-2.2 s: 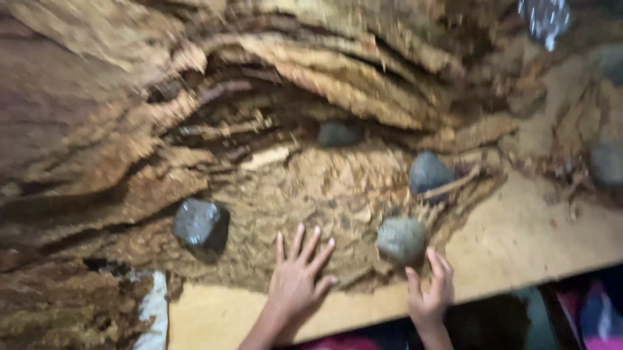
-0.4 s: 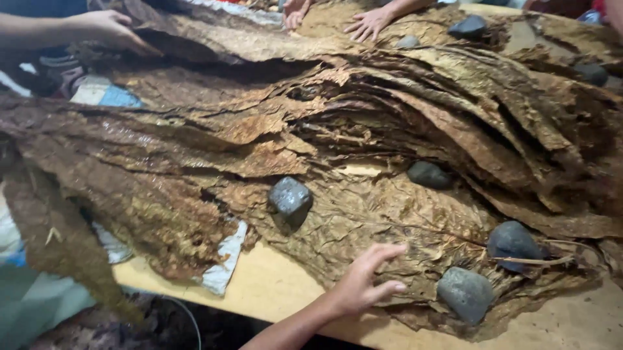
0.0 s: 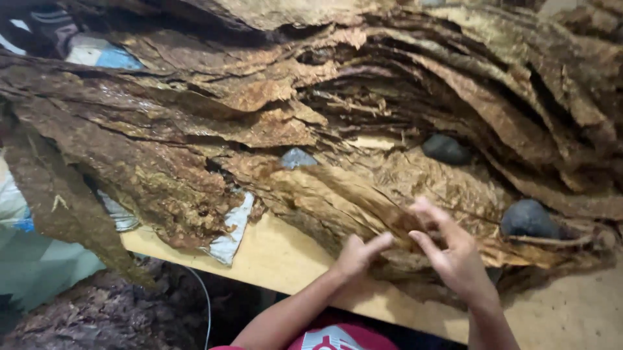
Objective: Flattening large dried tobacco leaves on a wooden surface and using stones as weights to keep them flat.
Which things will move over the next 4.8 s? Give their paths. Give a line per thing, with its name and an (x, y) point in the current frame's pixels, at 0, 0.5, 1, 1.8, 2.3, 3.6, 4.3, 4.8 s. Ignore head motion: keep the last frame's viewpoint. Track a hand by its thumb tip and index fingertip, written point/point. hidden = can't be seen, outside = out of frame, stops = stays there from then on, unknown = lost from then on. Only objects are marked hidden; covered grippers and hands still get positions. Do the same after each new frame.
large golden tobacco leaf: (375, 214) (398, 215) (374, 205) (381, 214) (404, 250) (378, 236) (403, 211) (403, 191)
left hand: (391, 236)/(395, 234) (392, 250)/(379, 247) (364, 231)/(355, 233) (437, 226)/(438, 207) (443, 228)/(441, 221) (373, 169)/(382, 166) (409, 149)/(411, 147) (453, 220)/(464, 215)
right hand: (416, 236)/(421, 203) (467, 201)/(464, 203) (447, 171)/(451, 162) (412, 290)/(417, 268) (434, 263)/(450, 239) (429, 299)/(431, 297) (479, 293)/(497, 294) (483, 281)/(491, 283)

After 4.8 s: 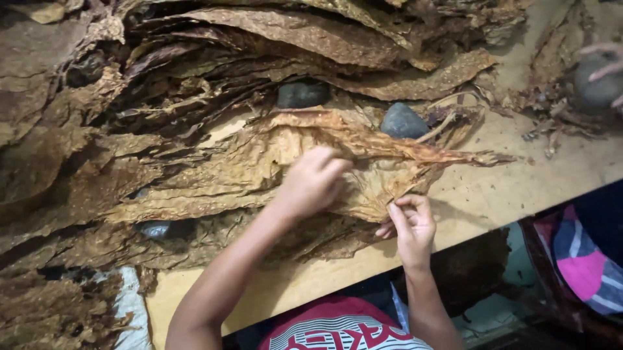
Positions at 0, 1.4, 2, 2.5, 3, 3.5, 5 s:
pointed blue-gray stone: (403, 122) (403, 122) (417, 130) (443, 126) (470, 121) (408, 136) (407, 123)
left hand: (342, 165)/(347, 156) (387, 165)/(372, 121) (385, 165)/(374, 123) (394, 161)/(379, 119) (396, 172)/(387, 124) (389, 173)/(384, 134) (342, 189)/(338, 183)
right hand: (392, 206)/(399, 203) (455, 166)/(447, 146) (404, 150)/(420, 112) (395, 164)/(410, 124) (442, 131)/(478, 113) (389, 170)/(418, 120) (395, 178)/(387, 152)

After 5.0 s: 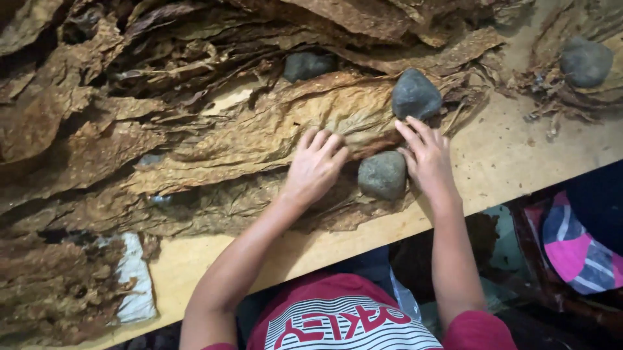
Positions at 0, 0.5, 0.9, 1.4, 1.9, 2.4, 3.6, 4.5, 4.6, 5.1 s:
large golden tobacco leaf: (292, 126) (286, 148) (299, 140) (301, 134) (293, 127) (277, 138) (288, 119) (294, 126) (290, 125) (296, 125)
left hand: (349, 160)/(345, 154) (337, 144)/(328, 143) (293, 118)/(284, 106) (279, 86)/(274, 76) (269, 114)/(255, 100) (244, 84)/(238, 79) (348, 157)/(349, 128) (351, 174)/(352, 131) (351, 167)/(355, 137) (378, 171)/(378, 168)
right hand: (401, 152)/(394, 125) (391, 156)/(388, 153) (371, 165)/(368, 152) (358, 175)/(354, 174) (329, 164)/(321, 155) (328, 195)/(312, 194) (396, 143)/(392, 143) (405, 158)/(403, 160) (404, 161)/(406, 163) (392, 182)/(407, 167)

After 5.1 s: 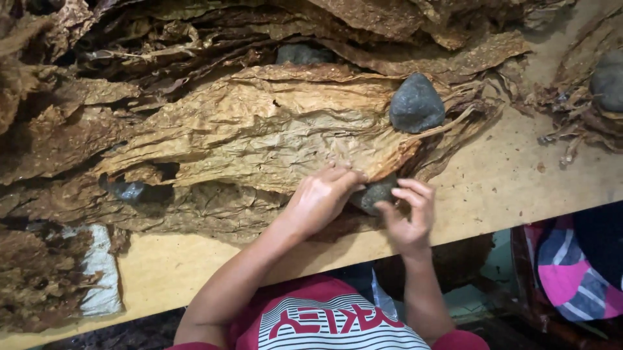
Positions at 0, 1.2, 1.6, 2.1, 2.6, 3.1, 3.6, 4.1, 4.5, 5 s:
large golden tobacco leaf: (277, 126) (260, 146) (263, 150) (265, 146) (263, 147) (265, 147) (267, 147) (264, 150) stops
round speckled gray-green stone: (377, 195) (362, 192) (352, 180) (359, 179) (358, 181) (353, 190) (376, 172) (368, 184) (356, 184) (328, 202)
left hand: (362, 188)/(363, 183) (362, 230)/(367, 216) (346, 243)/(354, 226) (318, 224)/(319, 215) (319, 202)/(317, 204) (314, 223)/(313, 223) (311, 202)/(308, 198) (314, 230)/(325, 221) (311, 236)/(322, 225) (308, 241)/(313, 236)
right hand: (375, 202)/(393, 188) (350, 218)/(386, 165) (351, 192)/(370, 155) (360, 192)/(375, 158) (359, 196)/(373, 161) (352, 209)/(370, 162) (389, 176)/(395, 150) (368, 198)/(387, 163) (349, 203)/(374, 160) (313, 221)/(336, 181)

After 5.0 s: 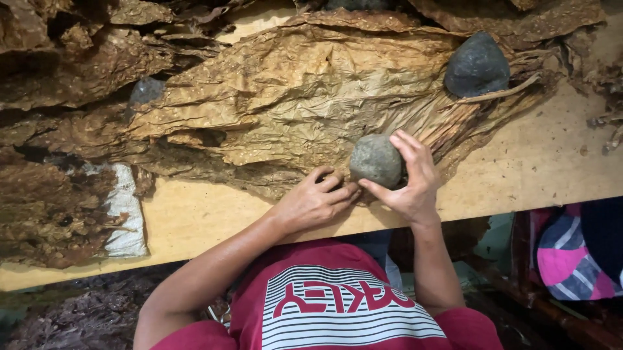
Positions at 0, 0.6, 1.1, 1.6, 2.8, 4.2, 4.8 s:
large golden tobacco leaf: (311, 99) (312, 101) (313, 101) (307, 101) (283, 99) (296, 109) (300, 99)
round speckled gray-green stone: (377, 161) (379, 168) stops
left hand: (351, 200)/(355, 196) (354, 199)/(355, 198) (363, 195)/(365, 158) (373, 167)/(370, 153) (379, 85)/(387, 64) (382, 83)/(395, 55) (382, 83)/(394, 53)
right hand: (359, 180)/(393, 138) (361, 190)/(395, 146) (422, 163)/(425, 152) (406, 45)/(406, 35) (357, 18)/(358, 6) (358, 5)/outside (391, 17)/(387, 13)

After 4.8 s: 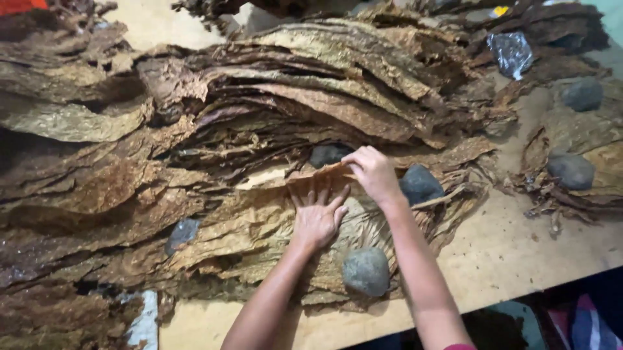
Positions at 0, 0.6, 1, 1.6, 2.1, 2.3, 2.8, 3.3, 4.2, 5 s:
small dark oval stone: (330, 156) (330, 156) (330, 156) (326, 155) (332, 150) (372, 151) (345, 196) (327, 170) (322, 189) (319, 162)
left hand: (347, 207)/(353, 187) (349, 206)/(352, 190) (345, 209)/(345, 203) (346, 208)/(346, 200) (345, 208)/(347, 199) (345, 208)/(347, 195) (316, 163)/(322, 153) (318, 154)/(317, 154) (317, 153)/(333, 148) (322, 145)/(330, 143)
right hand: (348, 166)/(344, 164) (356, 168)/(351, 167) (357, 190)/(354, 188) (329, 170)/(331, 146) (340, 164)/(342, 141) (359, 168)/(384, 141) (343, 208)/(349, 183) (331, 182)/(332, 160) (324, 193)/(328, 180) (320, 173)/(325, 148)

